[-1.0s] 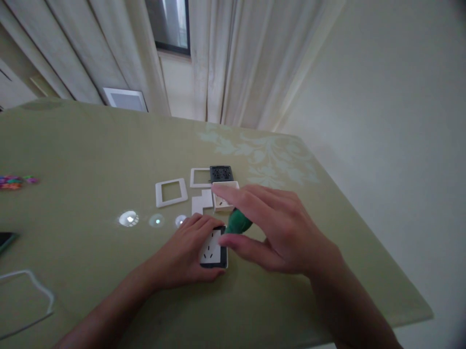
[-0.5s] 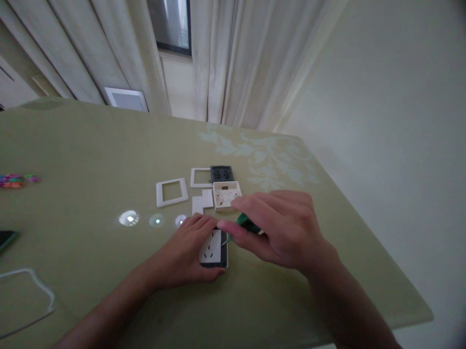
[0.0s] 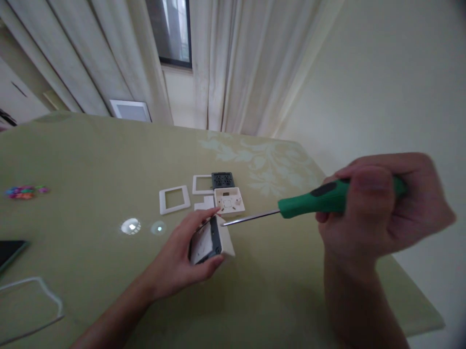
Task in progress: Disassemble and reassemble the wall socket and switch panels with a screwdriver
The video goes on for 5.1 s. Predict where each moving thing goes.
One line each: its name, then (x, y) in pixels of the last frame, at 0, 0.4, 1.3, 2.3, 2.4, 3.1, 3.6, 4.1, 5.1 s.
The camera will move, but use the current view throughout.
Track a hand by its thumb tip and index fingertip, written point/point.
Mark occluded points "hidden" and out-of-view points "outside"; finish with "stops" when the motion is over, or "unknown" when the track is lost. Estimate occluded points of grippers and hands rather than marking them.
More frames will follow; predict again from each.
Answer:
green-handled screwdriver: (278, 215) (310, 203) (231, 191) (296, 194) (297, 195) (283, 199) (245, 220) (239, 224) (239, 225)
wall socket with dark rim and white back box: (212, 240) (213, 239) (189, 228) (200, 227) (201, 226) (212, 243) (221, 264) stops
left hand: (220, 252)/(220, 210) (222, 255)/(218, 211) (179, 212)/(200, 198) (218, 239)/(203, 196) (220, 242)/(205, 197) (224, 254)/(226, 217) (230, 289)/(237, 242) stops

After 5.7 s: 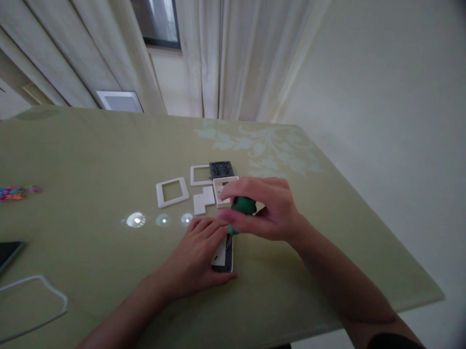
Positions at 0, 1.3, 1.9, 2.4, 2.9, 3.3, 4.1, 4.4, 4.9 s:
green-handled screwdriver: (241, 209) (241, 218) (241, 214) (231, 215) (233, 210) (232, 220) (237, 211) (237, 204) (240, 206)
wall socket with dark rim and white back box: (222, 252) (218, 239) stops
left hand: (233, 270)/(237, 233) (227, 248)/(228, 222) (228, 250)/(227, 218) (228, 250)/(227, 219) (228, 250)/(227, 218) (227, 246)/(227, 220) (228, 250)/(227, 220) (230, 252)/(228, 219) (231, 253)/(228, 220)
right hand: (223, 213)/(220, 203) (222, 221)/(226, 207) (226, 219)/(222, 201) (224, 224)/(208, 194) (225, 216)/(219, 192) (226, 230)/(204, 203) (225, 214)/(221, 197) (226, 203)/(218, 182) (226, 206)/(215, 186)

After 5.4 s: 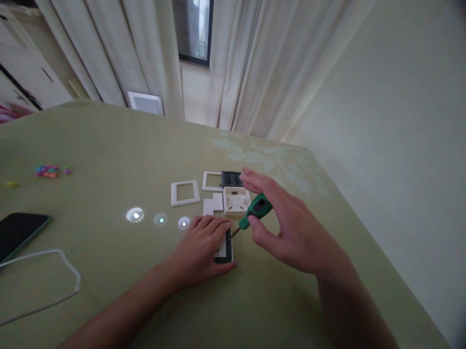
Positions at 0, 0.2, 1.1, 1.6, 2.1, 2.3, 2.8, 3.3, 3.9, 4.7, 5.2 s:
green-handled screwdriver: (250, 215) (253, 215) (255, 197) (236, 212) (237, 222) (237, 222) (240, 223) (239, 222) (235, 225) (254, 230) (257, 234)
wall socket with dark rim and white back box: (222, 245) (222, 245) (202, 218) (193, 208) (210, 229) (210, 231) (220, 233) (226, 248) (218, 253) (220, 245) (223, 244)
left hand: (232, 263)/(234, 227) (232, 263)/(234, 227) (208, 211)/(201, 187) (185, 194)/(203, 187) unknown
right hand: (244, 214)/(240, 188) (245, 211)/(244, 192) (270, 203)/(278, 207) (245, 221)/(239, 208) (224, 232)/(229, 220) (222, 242)/(228, 219) (229, 229)/(226, 215) (225, 241)/(228, 219) (227, 247)/(227, 221) (231, 229)/(236, 226) (232, 234)/(231, 231)

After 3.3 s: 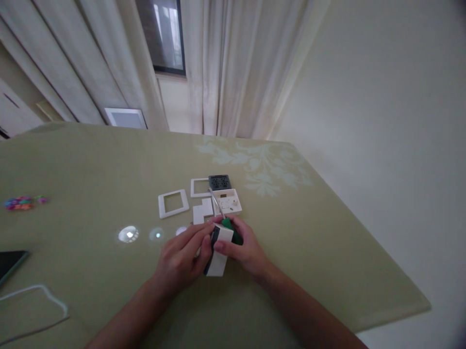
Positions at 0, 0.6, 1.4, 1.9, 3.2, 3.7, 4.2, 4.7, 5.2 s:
green-handled screwdriver: (226, 223) (225, 226) (243, 228) (245, 232) (239, 244) (233, 249) (233, 240) (229, 246) (228, 246)
wall socket with dark rim and white back box: (217, 250) (210, 257) (208, 249) stops
left hand: (207, 238)/(218, 228) (203, 222)/(201, 200) (195, 230)/(200, 233) (207, 241)/(209, 235) (219, 261)/(219, 228) (216, 259)/(219, 228) (218, 258)/(217, 229) (216, 257)/(218, 228) (214, 259)/(221, 227)
right hand: (214, 244)/(217, 222) (218, 249)/(218, 225) (220, 231)/(225, 227) (221, 235)/(221, 233) (222, 242)/(214, 240) (219, 247)/(213, 247) (217, 244)/(218, 244) (219, 247)/(218, 245) (222, 250)/(220, 245)

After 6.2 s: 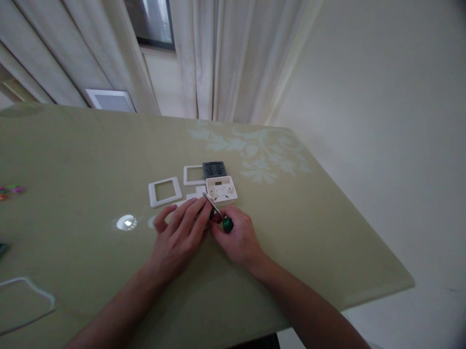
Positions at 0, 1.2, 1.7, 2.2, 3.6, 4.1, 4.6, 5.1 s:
green-handled screwdriver: (225, 221) (223, 229) (225, 242) (231, 232) (235, 230) (241, 221) (235, 227) (232, 230)
wall socket with dark rim and white back box: (208, 218) (201, 226) (205, 229) (211, 219) (204, 228) (202, 227) stops
left hand: (206, 220)/(213, 203) (182, 200)/(209, 194) unknown
right hand: (212, 224)/(214, 223) (196, 249)/(212, 196) (201, 252)/(206, 197) (210, 239)/(218, 189) (220, 221)/(210, 212) (218, 219)/(212, 214) (213, 226)/(211, 223) (214, 226)/(208, 226)

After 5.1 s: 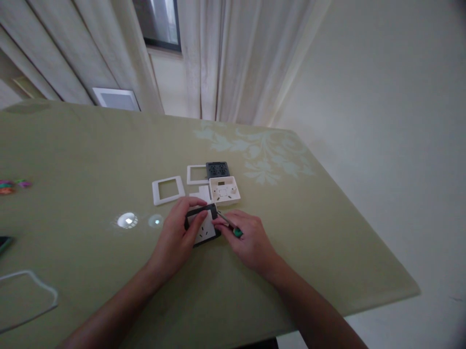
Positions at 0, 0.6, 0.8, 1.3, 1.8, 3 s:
green-handled screwdriver: (235, 230) (234, 225) (238, 219) (240, 215) (246, 216) (266, 223)
wall socket with dark rim and white back box: (203, 225) (204, 225) (205, 225) (206, 226) (205, 239) (193, 265)
left hand: (203, 210)/(206, 205) (203, 211)/(207, 207) (204, 211)/(208, 208) (205, 210)/(205, 205) (218, 233)/(219, 220) (214, 241)/(206, 238)
right hand: (217, 226)/(211, 225) (218, 222)/(218, 222) (218, 221)/(222, 217) (226, 213)/(223, 203) (243, 196)/(235, 193) (242, 231)/(237, 236)

